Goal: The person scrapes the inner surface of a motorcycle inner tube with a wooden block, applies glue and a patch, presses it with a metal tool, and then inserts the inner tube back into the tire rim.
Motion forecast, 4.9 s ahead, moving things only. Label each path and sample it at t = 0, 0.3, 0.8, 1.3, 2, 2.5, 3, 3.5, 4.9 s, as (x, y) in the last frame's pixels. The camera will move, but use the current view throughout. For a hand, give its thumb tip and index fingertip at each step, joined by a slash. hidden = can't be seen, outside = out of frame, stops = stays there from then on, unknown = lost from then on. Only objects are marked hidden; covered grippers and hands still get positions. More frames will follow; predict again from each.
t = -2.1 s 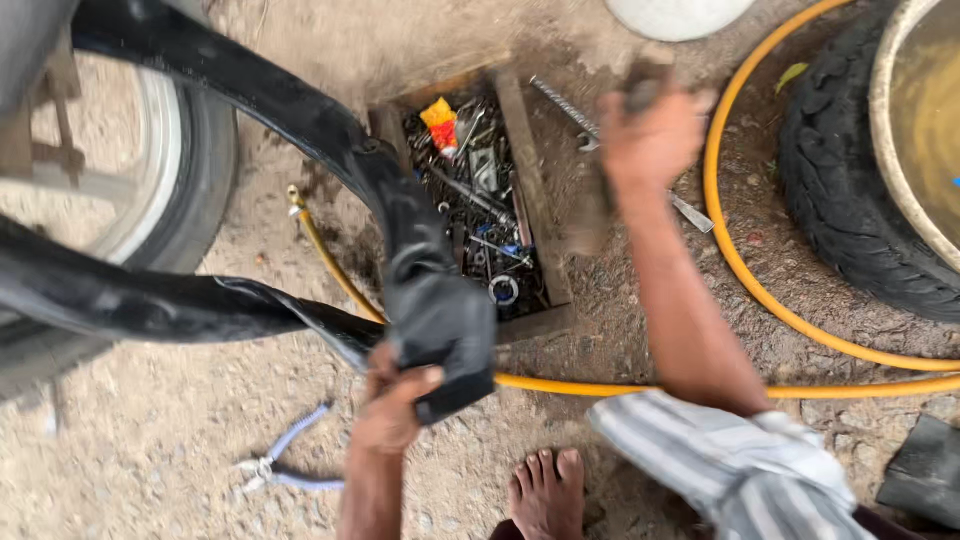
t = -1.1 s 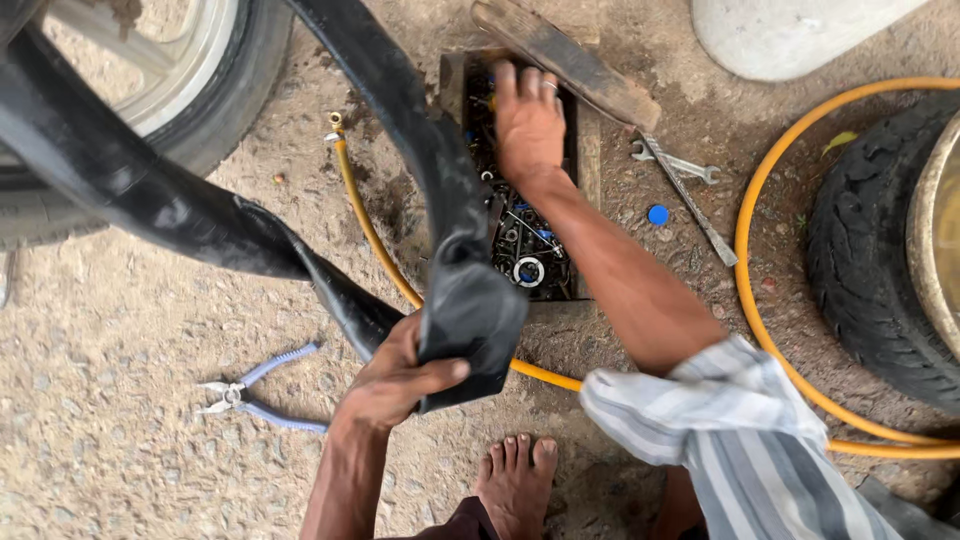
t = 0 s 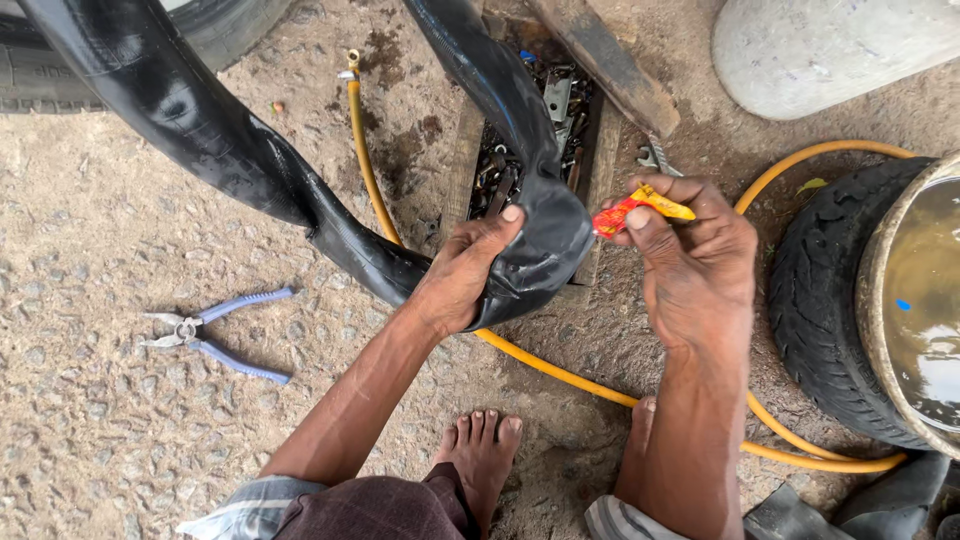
black rubber inner tube: (533, 240) (536, 245) (543, 246) (542, 246) (535, 249) (537, 252) (535, 251) (518, 247) (502, 251)
red and yellow glue tube: (638, 210) (630, 211) (616, 212) (601, 210) (632, 197) (601, 213) (622, 174) (564, 149) (564, 149)
left hand: (510, 216)/(520, 238) (504, 215)/(520, 229) (530, 281)/(547, 242) (526, 276)/(547, 240) (514, 278)/(535, 244) (509, 276)/(526, 248) (500, 268)/(514, 248) (492, 281)/(522, 244) (489, 287)/(508, 250)
right hand: (636, 212)/(648, 185) (626, 209)/(638, 192) (612, 214)/(629, 187) (598, 207)/(614, 188) (624, 197)/(638, 172) (601, 209)/(619, 190) (612, 175)/(636, 149) (548, 300)/(558, 252) (539, 293)/(533, 233)

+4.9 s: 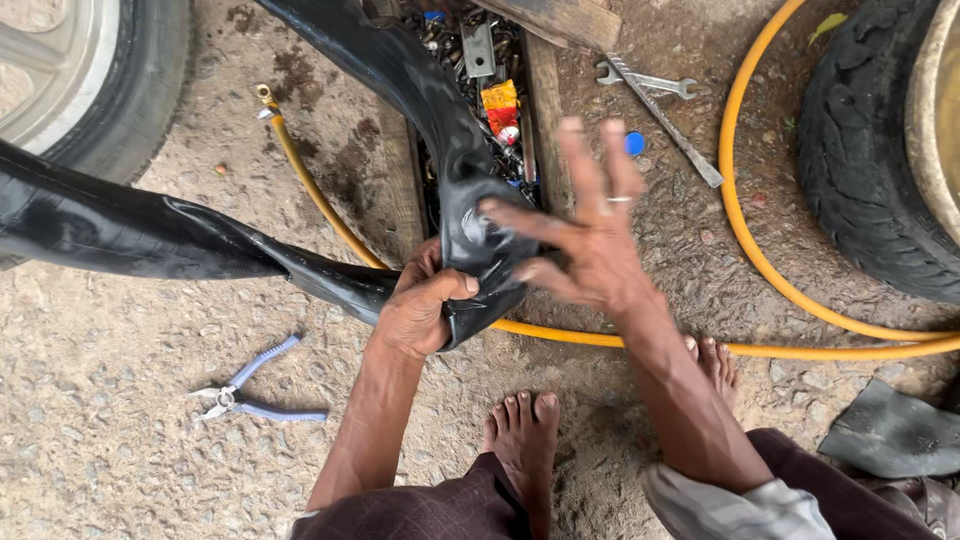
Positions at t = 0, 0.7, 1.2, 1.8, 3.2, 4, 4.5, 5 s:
small round patch with blue backing: (634, 144) (634, 144) (634, 144) (634, 144) (517, 244) (525, 249) (542, 275) (533, 262)
left hand: (470, 284)/(482, 237) (466, 285)/(476, 239) (467, 284)/(475, 236) (479, 277)/(480, 218) (505, 260)/(512, 251) (514, 260)/(519, 259) (527, 281)/(519, 278) (518, 267)/(499, 251)
right hand: (516, 280)/(494, 217) (498, 289)/(483, 228) (497, 297)/(502, 244) (693, 151)/(702, 155) (543, 254)/(541, 235) (551, 249)/(549, 242) (624, 221)/(625, 205) (552, 267)/(552, 256)

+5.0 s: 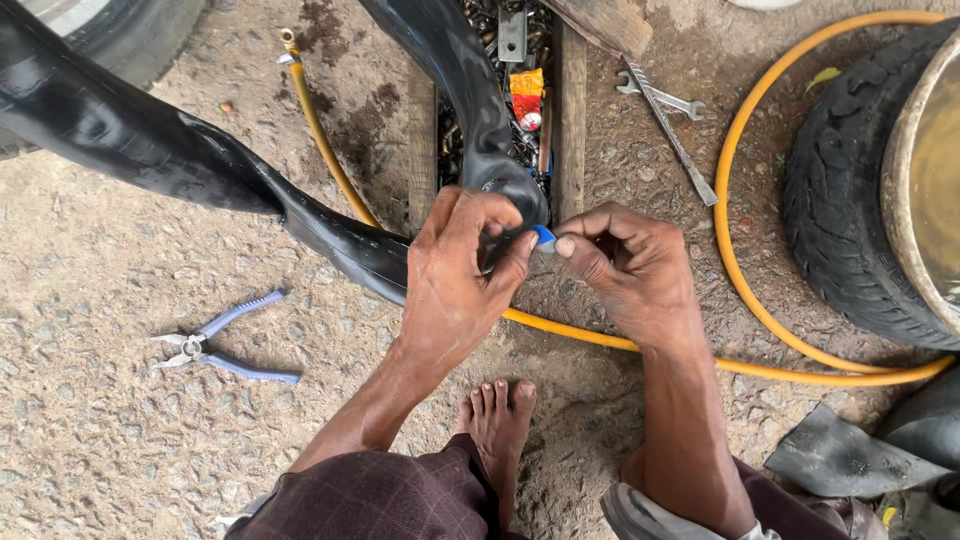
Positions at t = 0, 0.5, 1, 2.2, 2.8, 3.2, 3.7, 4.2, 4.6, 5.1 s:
black rubber inner tube: (495, 180) (495, 180) (495, 180) (511, 203) (518, 204) (516, 207) stops
small round patch with blue backing: (543, 239) (536, 237) (644, 178) (578, 197) (582, 194) (568, 197) (541, 205) (529, 201) (523, 200) (516, 200)
left hand: (531, 240)/(515, 221) (524, 243)/(520, 233) (294, 187)/(255, 152) (475, 255)/(502, 190) (508, 274)/(509, 203) (504, 273)/(508, 202) (502, 278)/(503, 190) (505, 277)/(504, 189) (503, 277)/(507, 191) (497, 272)/(503, 188)
right hand: (557, 250)/(559, 239) (550, 247)/(552, 238) (659, 182)/(657, 178) (601, 209)/(604, 195) (607, 199)/(604, 196) (591, 205)/(590, 203) (565, 214)/(562, 210) (551, 209)/(549, 207) (538, 208)/(545, 208) (515, 186)/(562, 149)

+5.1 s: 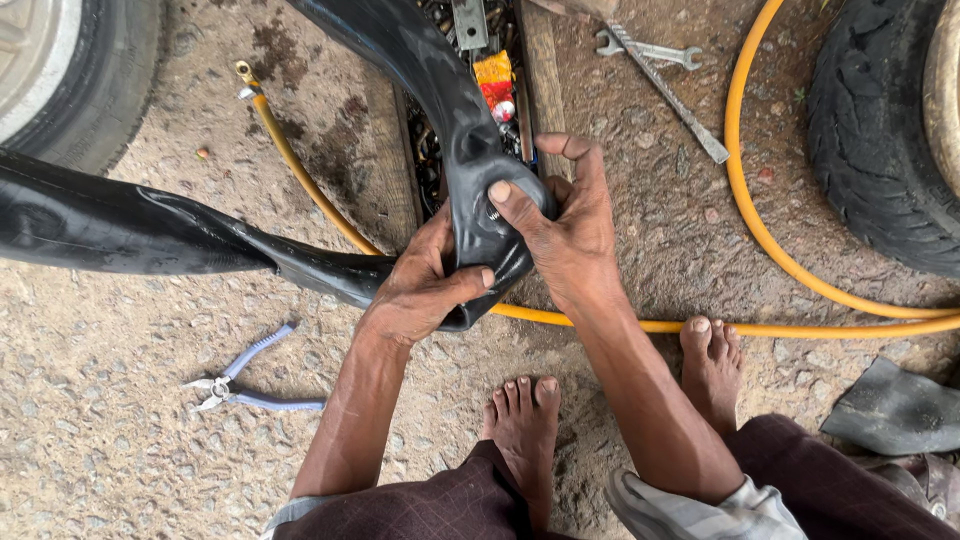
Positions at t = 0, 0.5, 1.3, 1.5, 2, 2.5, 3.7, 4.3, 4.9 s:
black rubber inner tube: (487, 225) (484, 220) (407, 248) (301, 208) (456, 178) (438, 196) (467, 198) (477, 208) (466, 194)
flat wooden block: (578, 6) (578, 6) outside outside (382, 175) stops
small round patch with blue backing: (499, 206) (494, 211) (407, 250) (302, 218) (455, 170) (431, 184) (459, 188) stops
long twisted metal tire lever: (663, 89) (663, 89) (663, 89) (663, 89) (646, 50) (751, 36) (544, 102) (546, 172) (599, 180)
left hand: (493, 282)/(488, 191) (479, 279)/(489, 213) (397, 262)/(393, 245) (299, 247)/(284, 221) (447, 182)/(437, 178) (424, 207)/(421, 168) (472, 215)/(443, 156) (474, 210)/(437, 150) (483, 231)/(450, 156)
right hand: (494, 192)/(541, 140) (496, 208)/(546, 135) (520, 20)/outside (530, 51)/outside (644, 73)/(648, 45) (725, 25)/(703, 28) (465, 172)/(453, 163) (439, 185)/(429, 179) (484, 201)/(468, 190)

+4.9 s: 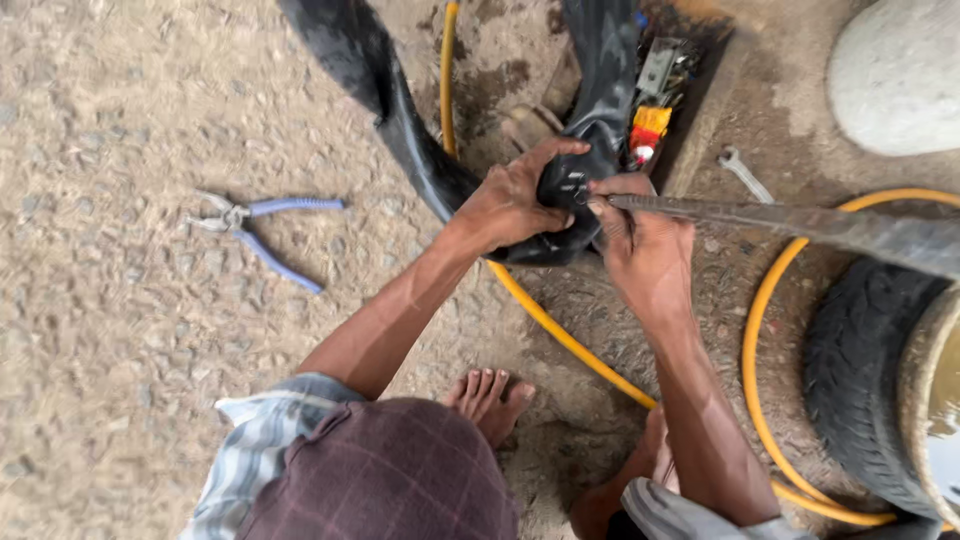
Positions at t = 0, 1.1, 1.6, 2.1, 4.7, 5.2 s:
long twisted metal tire lever: (780, 219) (777, 232) (808, 210) (802, 224) (761, 180) (761, 180)
right hand: (604, 198)/(601, 181) (590, 195)/(595, 184) (615, 171)/(621, 159) (617, 181)/(624, 172) (606, 390)/(609, 369) (613, 374)/(615, 361)

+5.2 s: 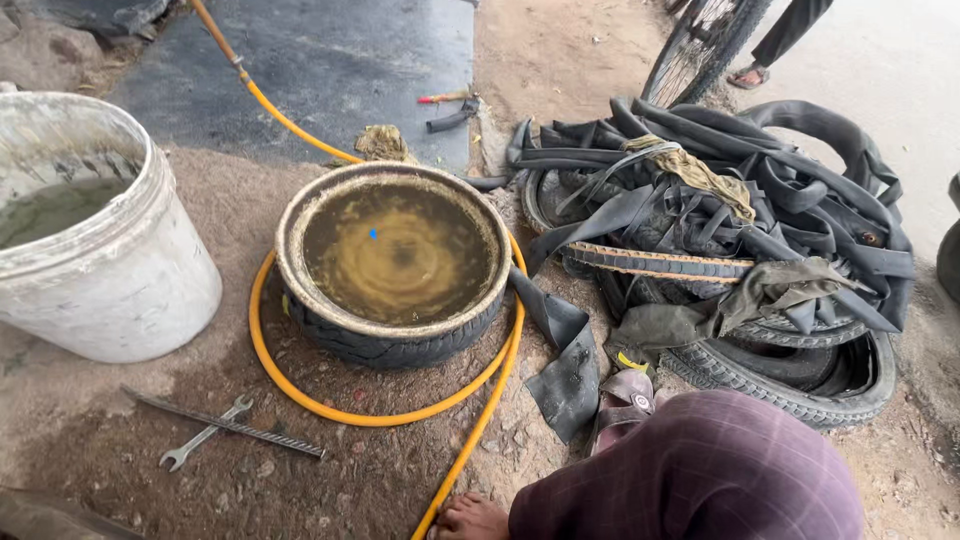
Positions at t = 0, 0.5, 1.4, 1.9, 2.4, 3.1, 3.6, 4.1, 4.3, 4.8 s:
yellow air hose: (465, 450) (465, 450) (465, 450) (465, 450) (465, 450) (465, 450) (465, 450) outside outside outside
wooden toolbox of small parts: (53, 519) (53, 519) (53, 519) outside outside outside stops
right hand: (433, 536)/(422, 530) outside outside outside outside outside outside outside outside outside

